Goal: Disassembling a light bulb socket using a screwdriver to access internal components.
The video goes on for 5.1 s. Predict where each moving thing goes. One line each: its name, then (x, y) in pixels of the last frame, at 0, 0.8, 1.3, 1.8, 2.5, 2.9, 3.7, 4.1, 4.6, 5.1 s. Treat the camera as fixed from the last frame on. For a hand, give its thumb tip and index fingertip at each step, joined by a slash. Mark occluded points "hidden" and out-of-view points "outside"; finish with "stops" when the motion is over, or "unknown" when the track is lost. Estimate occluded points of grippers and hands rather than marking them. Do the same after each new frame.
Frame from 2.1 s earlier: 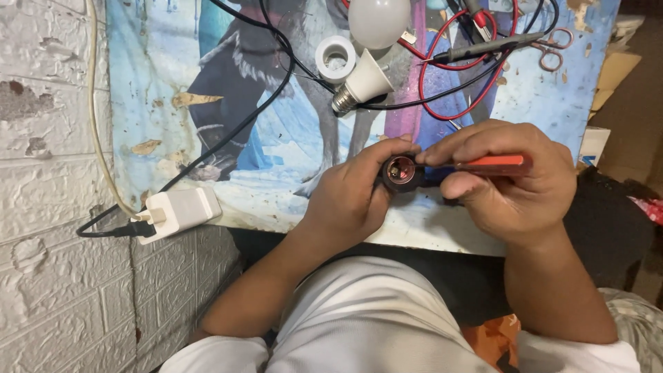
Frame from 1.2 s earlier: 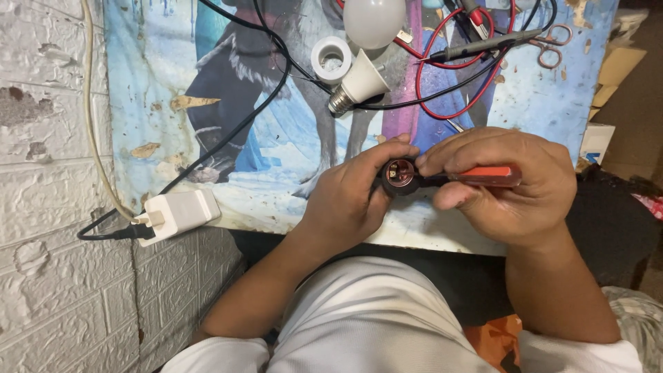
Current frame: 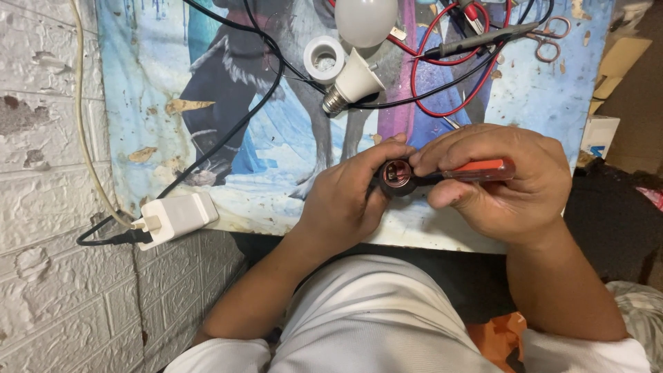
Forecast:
black light bulb socket: (396, 176) (398, 175) (401, 174) (402, 174) (402, 176) (398, 179) (406, 168) (408, 168) (408, 177) (410, 181)
red-handled screwdriver: (460, 171) (442, 182) (427, 205) (432, 202) (436, 206) (435, 202) (448, 190) (453, 187) (460, 202) (477, 198)
left hand: (386, 185)/(402, 149) (385, 184)/(402, 153) (390, 182)/(403, 153) (386, 183)/(403, 156) (392, 181)/(403, 154) (383, 184)/(404, 155) (404, 173)/(411, 142) (407, 177)/(413, 144) (407, 186)/(416, 154) (397, 186)/(416, 155)
right hand: (432, 199)/(446, 165) (415, 205)/(456, 159) (436, 232)/(442, 214) (442, 221)/(449, 207) (455, 243)/(450, 212) (463, 224)/(450, 215) (459, 188)/(471, 186) (465, 186)/(479, 182) (448, 211)/(464, 208) (455, 213)/(459, 205)

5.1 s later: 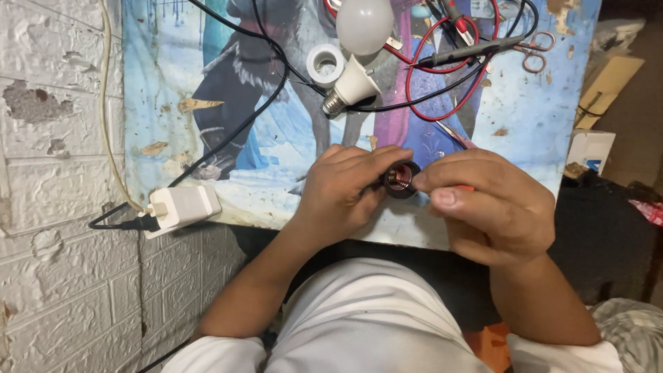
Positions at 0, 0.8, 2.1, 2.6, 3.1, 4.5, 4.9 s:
black light bulb socket: (401, 179) (405, 195) (409, 198) (410, 198) (407, 198) stops
red-handled screwdriver: (456, 189) (467, 209) (449, 225) (451, 227) (446, 221) (460, 224) (453, 222)
left hand: (389, 184)/(407, 154) (369, 199)/(419, 174) (397, 196)/(400, 162) (400, 204)/(402, 165) (400, 202)/(403, 165) (403, 202)/(399, 165) (381, 193)/(399, 165)
right hand: (437, 203)/(438, 194) (454, 227)/(450, 223) (448, 247)/(470, 234) (471, 245)/(456, 210) (469, 248)/(466, 234) (456, 248)/(462, 236) (441, 234)/(459, 231)

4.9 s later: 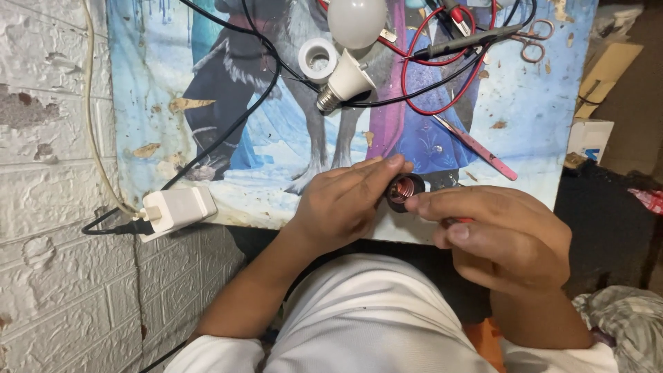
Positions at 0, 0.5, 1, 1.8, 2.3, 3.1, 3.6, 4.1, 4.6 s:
black light bulb socket: (403, 191) (405, 184) (390, 181) (316, 145) (330, 154) (332, 147) (327, 138) (329, 137) (330, 125)
red-handled screwdriver: (451, 219) (490, 205) (466, 183) (320, 196) (332, 193) (320, 186) (316, 187) (313, 188) (411, 184)
left hand: (378, 190)/(395, 161) (377, 184)/(397, 166) (388, 201)/(387, 157) (287, 115)/(307, 120) (299, 132)/(315, 127) (306, 120)/(314, 98) (301, 115)/(308, 109) (302, 115)/(308, 108) (297, 120)/(319, 96)
right hand: (440, 231)/(457, 228) (474, 202)/(508, 191) (484, 173)/(495, 166) (341, 196)/(341, 175) (353, 201)/(347, 189) (347, 192)/(345, 173) (342, 179)/(340, 170) (348, 176)/(335, 162) (418, 176)/(436, 146)

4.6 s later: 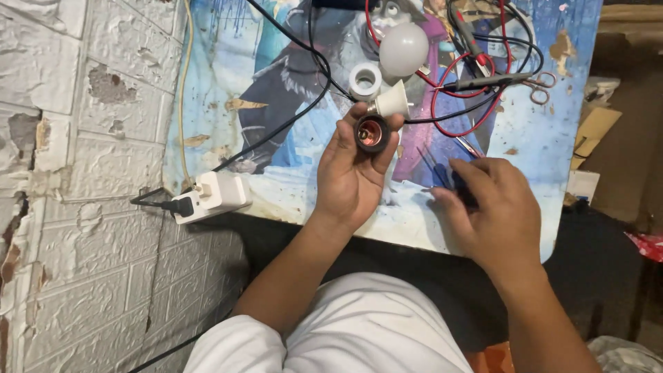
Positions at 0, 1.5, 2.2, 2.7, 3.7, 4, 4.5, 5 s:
black light bulb socket: (371, 134) (385, 163) (380, 167) (377, 172) (369, 163) stops
red-handled screwdriver: (448, 181) (469, 178) stops
pink tweezers: (471, 148) (423, 175) (407, 169) (404, 173) (392, 176) (393, 173) (399, 171) (399, 171)
left hand: (344, 126)/(364, 110) (367, 157)/(375, 145) (364, 162)/(375, 148) (366, 157)/(373, 147) (362, 147)/(363, 126) stops
right hand: (441, 187)/(458, 163) (422, 190)/(420, 177) (409, 188)/(407, 179) (406, 187)/(404, 188) (399, 185)/(393, 184) (399, 182)/(396, 181) (406, 184)/(401, 185) (403, 179)/(399, 184)

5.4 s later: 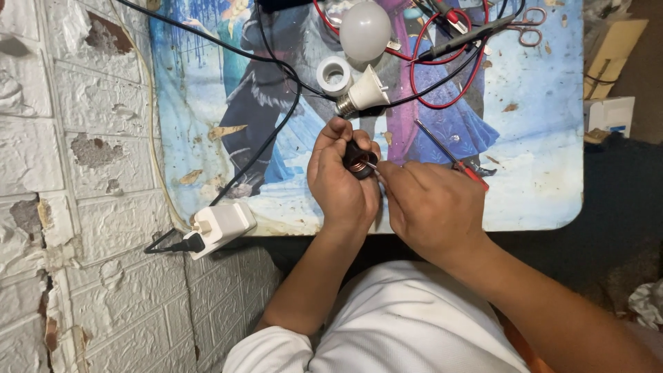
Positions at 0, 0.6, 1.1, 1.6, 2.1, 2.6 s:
left hand: (348, 145)/(344, 121) (349, 145)/(348, 122) (352, 147)/(353, 124) stops
right hand: (393, 175)/(388, 178) (388, 175)/(393, 171) (396, 171)/(403, 174) (395, 176)/(404, 176) (394, 176)/(398, 174) (391, 175)/(402, 179)

